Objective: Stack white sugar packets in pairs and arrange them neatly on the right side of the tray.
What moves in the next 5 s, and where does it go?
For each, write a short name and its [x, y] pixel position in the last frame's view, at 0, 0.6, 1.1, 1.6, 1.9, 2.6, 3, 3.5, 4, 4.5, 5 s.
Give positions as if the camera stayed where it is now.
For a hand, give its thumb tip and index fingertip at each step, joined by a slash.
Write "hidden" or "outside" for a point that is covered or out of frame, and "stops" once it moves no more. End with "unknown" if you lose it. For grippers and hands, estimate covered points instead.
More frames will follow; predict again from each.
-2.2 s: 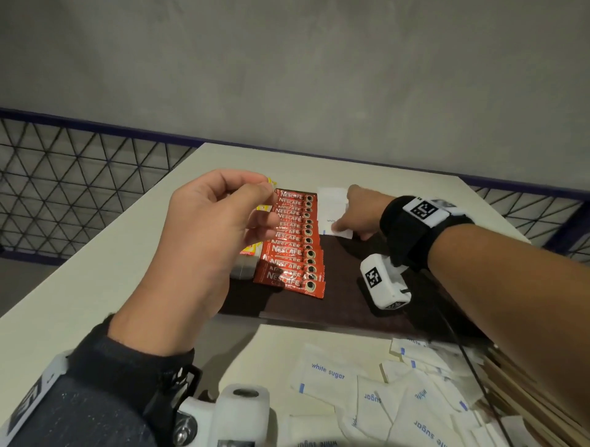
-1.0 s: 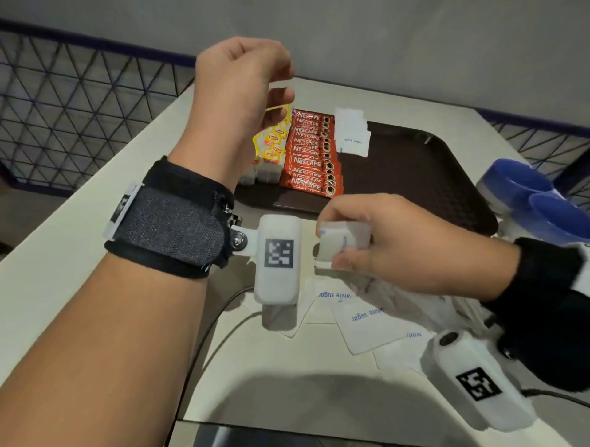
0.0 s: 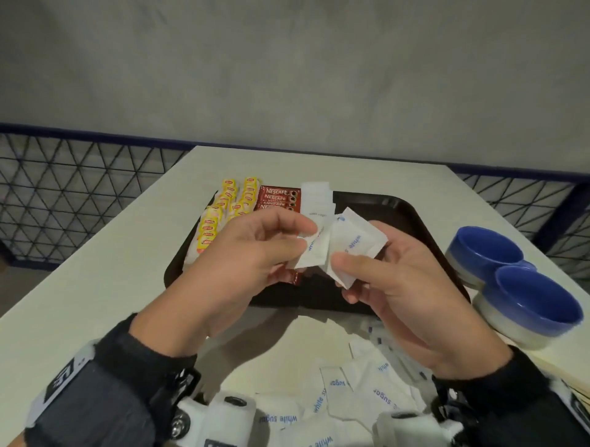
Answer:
pair of white sugar packets: [341, 243] [338, 231] [343, 233] [336, 227] [337, 232] [321, 252] [329, 236] [323, 225] [321, 228] [317, 223] [314, 220]
left hand: [309, 250]/[315, 233] [307, 236]/[319, 231] [324, 243]/[335, 236] [328, 246]/[327, 250] [311, 230]/[318, 230] [303, 211]/[317, 227] [302, 207]/[306, 214] [217, 165]/[226, 179] stops
right hand: [339, 262]/[332, 241] [339, 256]/[348, 221] [337, 251]/[333, 228] [347, 241]/[331, 236] [350, 241]/[333, 240] [337, 247]/[324, 247] [343, 235]/[332, 229] [330, 224]/[333, 224] [320, 235]/[330, 209] [318, 230]/[327, 202] [324, 237]/[327, 203]

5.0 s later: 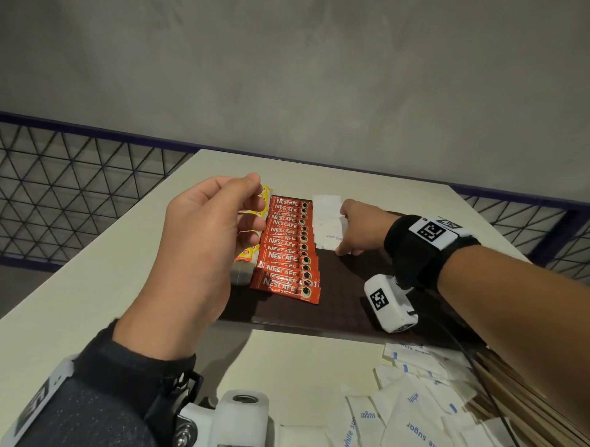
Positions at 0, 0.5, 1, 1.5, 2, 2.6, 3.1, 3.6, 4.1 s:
pair of white sugar packets: [329, 235] [330, 237] [321, 265] [321, 265] [321, 265] hidden hidden hidden hidden
pair of white sugar packets: [302, 437] [302, 437] [302, 437] outside [284, 363] [342, 249] [355, 262] [382, 252] [365, 252]
left hand: [252, 176]/[262, 193] [254, 179]/[262, 194] [204, 166]/[204, 192] [190, 162]/[192, 181] [211, 157]/[211, 175] [331, 244]/[334, 230] [336, 274]/[338, 246] [352, 272]/[363, 263] [362, 268]/[365, 259]
right hand: [337, 252]/[341, 217] [343, 254]/[341, 208] outside/[248, 426] outside [286, 375]/[279, 358] [382, 283]/[352, 269] [391, 263]/[383, 268] [424, 252]/[441, 248] [388, 279]/[384, 261]

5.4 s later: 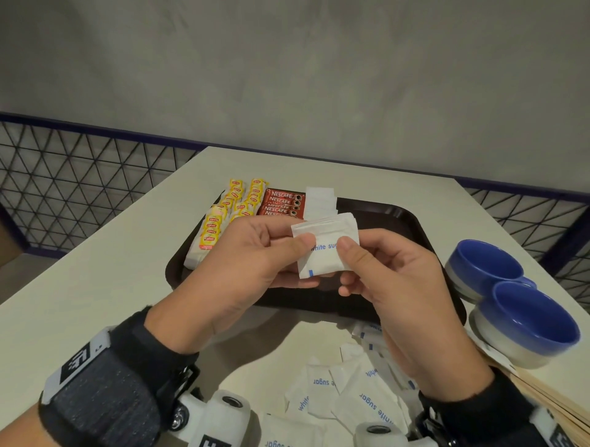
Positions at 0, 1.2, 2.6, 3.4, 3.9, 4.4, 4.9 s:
pair of white sugar packets: [326, 245] [321, 235] [304, 257] [304, 257] hidden hidden hidden
pair of white sugar packets: [366, 401] [366, 401] hidden [340, 338] [322, 281] [325, 261] [346, 259]
white sugar packet: hidden hidden hidden [332, 331] [316, 270] [320, 267] [320, 246]
left hand: [309, 242]/[324, 232] [228, 166]/[236, 171] [250, 182]/[255, 188] [282, 207]/[286, 211] [343, 291]/[336, 249] [335, 271]/[332, 239] [313, 231]/[315, 241]
right hand: [347, 244]/[337, 240] [335, 237]/[336, 238] outside/[265, 403] [320, 317]/[313, 308] [330, 259]/[331, 232] [343, 264]/[345, 246] [350, 259]/[333, 245]

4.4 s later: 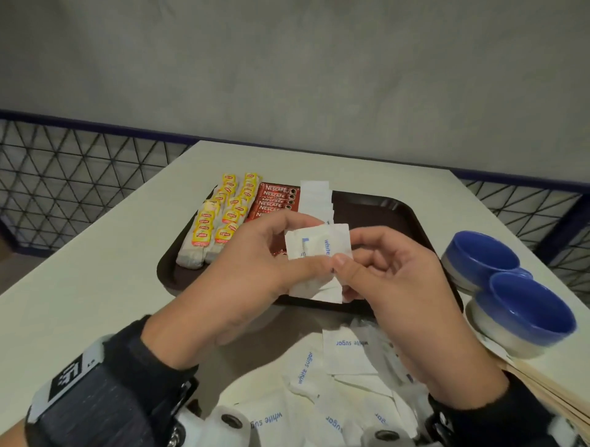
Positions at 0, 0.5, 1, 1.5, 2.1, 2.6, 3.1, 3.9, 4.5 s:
pair of white sugar packets: [320, 256] [341, 253] [345, 249] [351, 240] [336, 242] [339, 238] [335, 234] [318, 245] [312, 243]
white sugar packet: [315, 262] [314, 241] [296, 223] [312, 261] [301, 263] [305, 261] [275, 213] [213, 175] [223, 180]
left hand: [330, 266]/[327, 233] [307, 226]/[310, 235] [298, 223]/[291, 227] [325, 248]/[339, 255] [321, 231]/[317, 255] [318, 238]/[325, 246] [277, 200]/[286, 201] [215, 161]/[224, 162] [223, 166]/[232, 169]
right hand: [338, 259]/[340, 240] [345, 253]/[328, 239] [349, 256]/[336, 237] [359, 257]/[356, 226] [351, 248]/[335, 243] [357, 245]/[340, 242] [354, 231]/[343, 246] [319, 257]/[331, 242] [313, 256]/[322, 227]

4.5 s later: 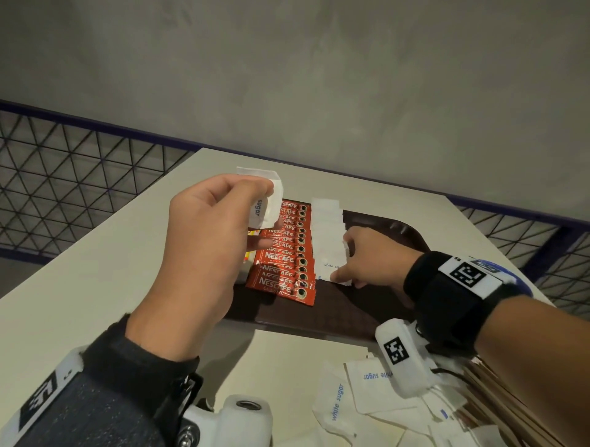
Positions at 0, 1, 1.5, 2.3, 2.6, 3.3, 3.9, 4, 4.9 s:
pair of white sugar packets: [331, 265] [340, 272] stops
white sugar packet: [262, 198] [304, 244] [365, 265] [379, 285] [375, 280] [382, 280] [386, 290] [389, 289] [394, 267]
white sugar packet: [373, 385] [376, 387] [373, 254] [368, 284] [367, 282] [372, 282] [379, 295] [382, 293] [391, 268]
left hand: [265, 184]/[273, 188] [317, 240]/[299, 197] [338, 252]/[344, 246] [362, 271]/[366, 262] [357, 265]/[351, 255] [348, 264]/[352, 251] [360, 279]/[365, 265] [362, 278]/[362, 262] [323, 226]/[312, 220]
right hand: [330, 278]/[338, 248] [371, 397]/[363, 398] [388, 268]/[380, 249] [383, 282]/[379, 264] [384, 281]/[377, 272] [410, 286]/[399, 261] [406, 265]/[397, 275] [421, 261]/[397, 278] [398, 265]/[393, 275]

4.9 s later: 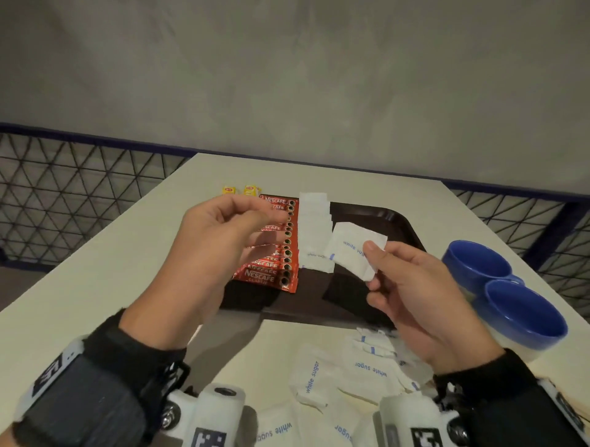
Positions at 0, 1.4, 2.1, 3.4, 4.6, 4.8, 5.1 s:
white sugar packet: [356, 249] [312, 265] [303, 280] hidden hidden hidden hidden
white sugar packet: [357, 251] [311, 270] [302, 285] [302, 285] hidden hidden hidden
pair of white sugar packets: [313, 377] [313, 377] [314, 375] [315, 274] [344, 277] stops
left hand: [283, 215]/[276, 211] [243, 192]/[246, 192] [250, 196]/[254, 197] [272, 192]/[279, 226] [331, 258]/[338, 278] [326, 253]/[340, 271] [325, 254]/[330, 265]
right hand: [364, 248]/[360, 257] [314, 282]/[318, 256] [314, 407]/[296, 348] [318, 289]/[327, 285] [338, 279]/[352, 232] [360, 259]/[351, 263] [359, 263]/[354, 271]

